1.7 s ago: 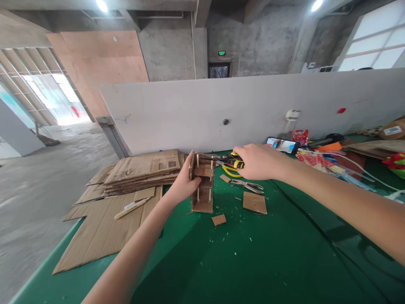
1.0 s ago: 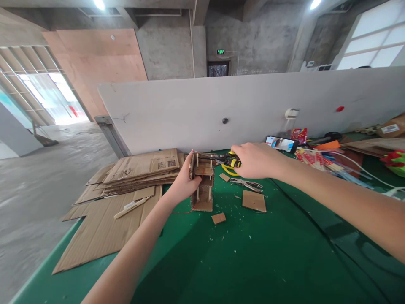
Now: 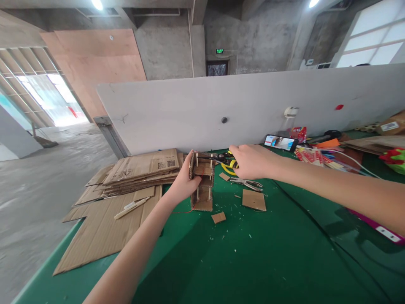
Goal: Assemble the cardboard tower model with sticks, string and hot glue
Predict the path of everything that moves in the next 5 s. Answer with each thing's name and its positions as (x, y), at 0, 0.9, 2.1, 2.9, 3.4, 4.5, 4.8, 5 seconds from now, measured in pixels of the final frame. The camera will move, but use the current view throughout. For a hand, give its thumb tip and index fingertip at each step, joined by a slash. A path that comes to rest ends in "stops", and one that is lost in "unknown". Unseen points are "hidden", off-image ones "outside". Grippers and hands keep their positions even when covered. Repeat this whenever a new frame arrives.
cardboard tower model with sticks: (202, 182) (202, 182) (202, 183) (201, 183) (201, 183) (184, 193) (174, 211) (181, 213)
yellow and black cutting pliers: (228, 160) (227, 161) (228, 162) (229, 161) (229, 162) (234, 173) (240, 210) (241, 204)
left hand: (199, 179)/(193, 149) (198, 179)/(192, 150) (198, 179)/(192, 151) (198, 180)/(192, 151) (199, 180)/(192, 151) (192, 178)/(202, 163) (187, 197)/(198, 195) (195, 197)/(207, 190)
right hand: (239, 168)/(235, 161) (235, 172)/(234, 165) (235, 170)/(234, 165) (235, 169)/(233, 164) (237, 168)/(233, 162) (232, 186)/(231, 179) (228, 213)/(233, 213) (227, 201)/(232, 203)

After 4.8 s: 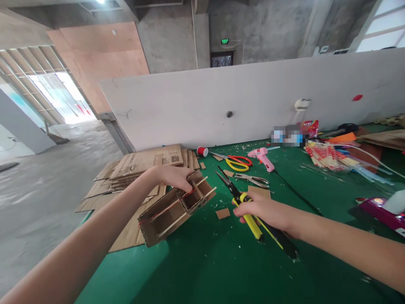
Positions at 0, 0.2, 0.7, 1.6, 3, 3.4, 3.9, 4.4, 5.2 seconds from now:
cardboard tower model with sticks: (177, 207) (185, 208) (197, 202) (190, 167) (196, 181) (199, 187) stops
yellow and black cutting pliers: (246, 207) (246, 201) (252, 211) (253, 191) (258, 190) (245, 204) (237, 207) (234, 207) (232, 208)
left hand: (191, 193)/(201, 190) (199, 193)/(211, 186) (195, 218)/(196, 188) (200, 176)/(173, 155) (189, 202)/(191, 183) (188, 207)/(194, 190) (189, 208)/(197, 194) (189, 208)/(198, 193) (181, 215)/(199, 197)
right hand: (233, 210)/(238, 210) (231, 198)/(237, 200) (238, 203)/(241, 213) (240, 187)/(237, 187) (267, 204)/(249, 194) (255, 214)/(257, 212) (237, 220)/(246, 217) (236, 221)/(244, 217) (237, 225)/(243, 215)

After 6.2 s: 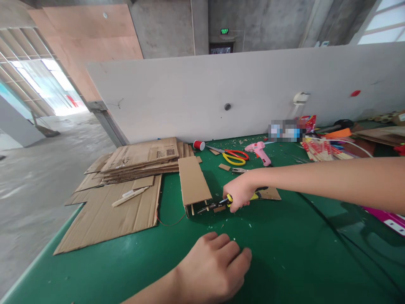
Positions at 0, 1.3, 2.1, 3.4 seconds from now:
left hand: (242, 260)/(248, 253) (212, 203)/(213, 207) (200, 200)/(206, 187) (202, 204)/(206, 190)
right hand: (235, 218)/(237, 208) (230, 217)/(238, 198) (232, 204)/(251, 197) (230, 204)/(240, 198)

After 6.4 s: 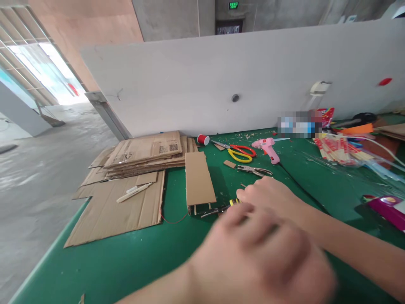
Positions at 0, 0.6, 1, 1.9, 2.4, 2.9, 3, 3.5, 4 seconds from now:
left hand: (282, 241)/(294, 237) (186, 198)/(201, 187) (187, 197)/(200, 187) (186, 199)/(199, 186) (192, 212)/(198, 185) (195, 211)/(198, 187) (195, 211)/(198, 187) (193, 212)/(198, 187) (191, 208)/(198, 183)
right hand: (218, 215)/(233, 209) (234, 207)/(254, 203) (229, 207)/(248, 200) (226, 208)/(246, 201) (228, 206)/(247, 200) (227, 207)/(246, 203) (227, 206)/(246, 202) (226, 206)/(246, 201) (224, 202)/(246, 197)

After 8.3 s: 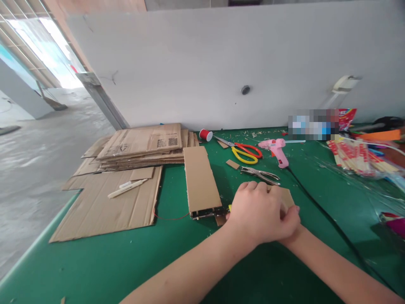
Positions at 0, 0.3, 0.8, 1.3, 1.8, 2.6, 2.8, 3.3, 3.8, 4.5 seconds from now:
yellow and black cutting pliers: (228, 209) (228, 210) (228, 210) (251, 206) (249, 208) (249, 202) (225, 208) (283, 181) (260, 194) (266, 201)
left hand: (295, 209)/(276, 201) (253, 212)/(250, 193) (238, 224)/(240, 205) (233, 215)/(236, 205) (229, 214)/(235, 210) (228, 209)/(231, 201) (233, 219)/(238, 203) (178, 203)/(200, 181) (189, 210)/(212, 196) (197, 218)/(213, 202)

